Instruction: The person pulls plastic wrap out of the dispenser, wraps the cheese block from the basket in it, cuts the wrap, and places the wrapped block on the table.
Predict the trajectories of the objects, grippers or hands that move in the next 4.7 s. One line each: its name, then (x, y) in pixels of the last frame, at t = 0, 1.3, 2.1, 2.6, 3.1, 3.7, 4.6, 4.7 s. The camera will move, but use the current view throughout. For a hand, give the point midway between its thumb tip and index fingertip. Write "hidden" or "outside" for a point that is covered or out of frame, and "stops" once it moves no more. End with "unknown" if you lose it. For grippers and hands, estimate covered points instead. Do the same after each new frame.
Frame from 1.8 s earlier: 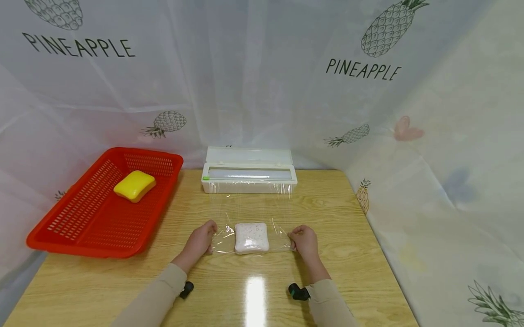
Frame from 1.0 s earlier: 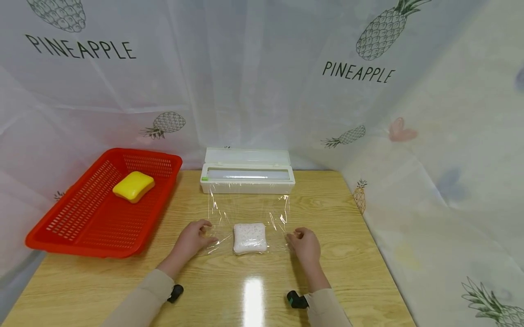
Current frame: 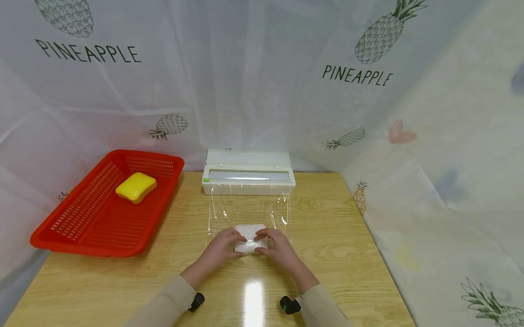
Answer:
white toast slice: (251, 238) (249, 231) (250, 220) (250, 218) (250, 215) (250, 212) stops
clear plastic wrap sheet: (250, 223) (247, 214) (249, 211) stops
left hand: (245, 253) (245, 239) (246, 222) (245, 214) (246, 212) (244, 209) (220, 206) (216, 207)
right hand: (256, 245) (253, 235) (256, 225) (255, 215) (255, 206) (255, 203) (281, 205) (284, 206)

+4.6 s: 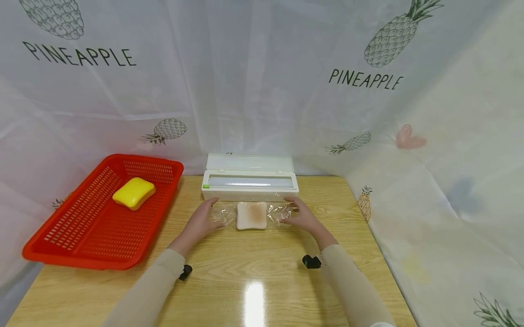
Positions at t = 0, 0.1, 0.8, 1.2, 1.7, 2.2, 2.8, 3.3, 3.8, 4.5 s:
left hand: (220, 213) (217, 214) (219, 229) (219, 220) (213, 218) (212, 216) (204, 195) (206, 186) stops
right hand: (283, 211) (286, 213) (289, 225) (289, 221) (288, 221) (289, 218) (265, 198) (231, 189) (209, 186) (204, 186)

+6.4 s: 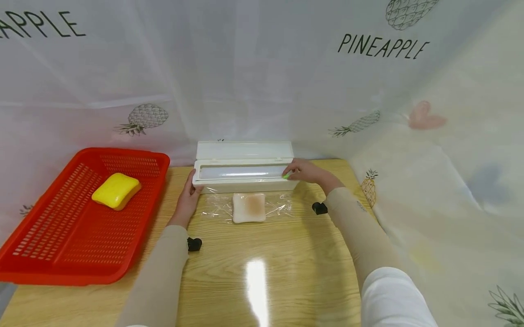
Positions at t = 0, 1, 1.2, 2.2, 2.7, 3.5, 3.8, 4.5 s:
white toast slice: (249, 208) (249, 208) (249, 208) (249, 208) (249, 208) (248, 211) (246, 221) (245, 243)
clear plastic wrap sheet: (247, 207) (247, 207) (247, 207) (247, 207) (248, 206) (248, 209) (245, 220) (244, 242)
left hand: (197, 177) (195, 179) (190, 184) (199, 224) (202, 228) (199, 232) (194, 241) (189, 267)
right hand: (286, 178) (306, 193) (302, 199) (295, 217) (295, 218) (295, 225) (298, 234) (304, 254)

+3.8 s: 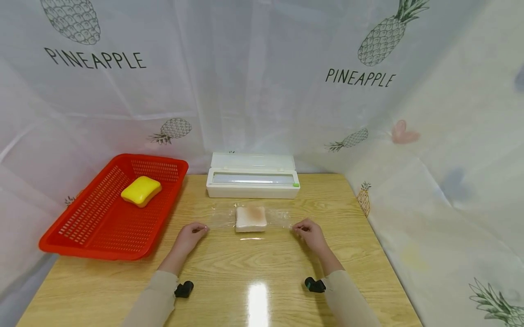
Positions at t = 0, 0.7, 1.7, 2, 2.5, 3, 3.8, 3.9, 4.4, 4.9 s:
white toast slice: (251, 219) (250, 237) (249, 237) (249, 237) (249, 237) (249, 237) (249, 237) (249, 237) (248, 237) (250, 232)
clear plastic wrap sheet: (251, 219) (249, 237) (249, 237) (249, 237) (249, 237) (248, 238) (247, 237) (247, 237) (248, 237) (250, 232)
left hand: (206, 233) (202, 254) (213, 218) (215, 219) (211, 227) (211, 235) (210, 235) (215, 237) (231, 249) (237, 250)
right hand: (296, 231) (301, 248) (282, 220) (278, 221) (281, 227) (282, 233) (274, 225) (268, 225) (252, 231) (255, 227)

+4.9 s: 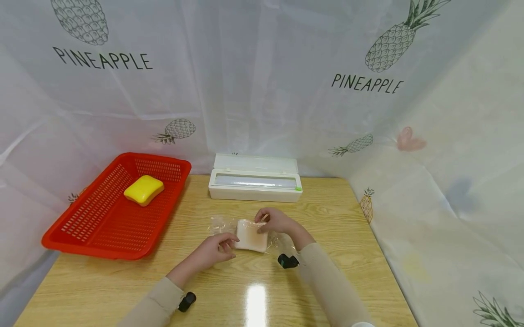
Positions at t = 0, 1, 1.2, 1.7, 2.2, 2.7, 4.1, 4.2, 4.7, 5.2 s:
clear plastic wrap sheet: (251, 235) (255, 235) (253, 234) (251, 234) (251, 235) (251, 235) (249, 225) stops
left hand: (237, 253) (246, 235) (245, 235) (239, 250) (243, 271) (248, 276) (244, 231) (244, 233) (249, 240) (247, 239)
right hand: (257, 231) (268, 243) (269, 250) (269, 268) (266, 273) (270, 269) (259, 228) (257, 231) (254, 235) (258, 232)

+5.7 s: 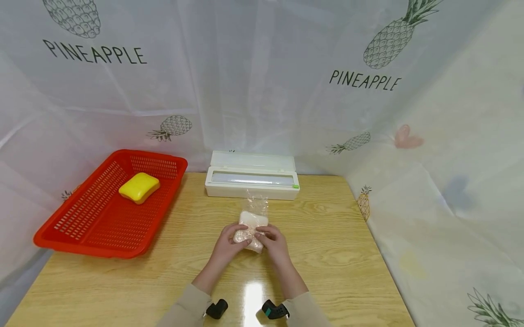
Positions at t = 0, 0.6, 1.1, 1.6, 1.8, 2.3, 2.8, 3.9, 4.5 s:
white toast slice: (251, 231) (245, 224) (228, 221) (237, 238) (241, 242) (255, 228) stops
clear plastic wrap sheet: (252, 225) (249, 221) (236, 219) (241, 247) (244, 251) (254, 239) (255, 240) (256, 241) (256, 230)
left hand: (250, 237) (240, 231) (215, 225) (225, 228) (230, 230) (239, 258) (242, 271) (243, 275) (246, 245)
right hand: (256, 235) (251, 238) (257, 245) (258, 243) (255, 244) (266, 233) (267, 235) (267, 277) (275, 239)

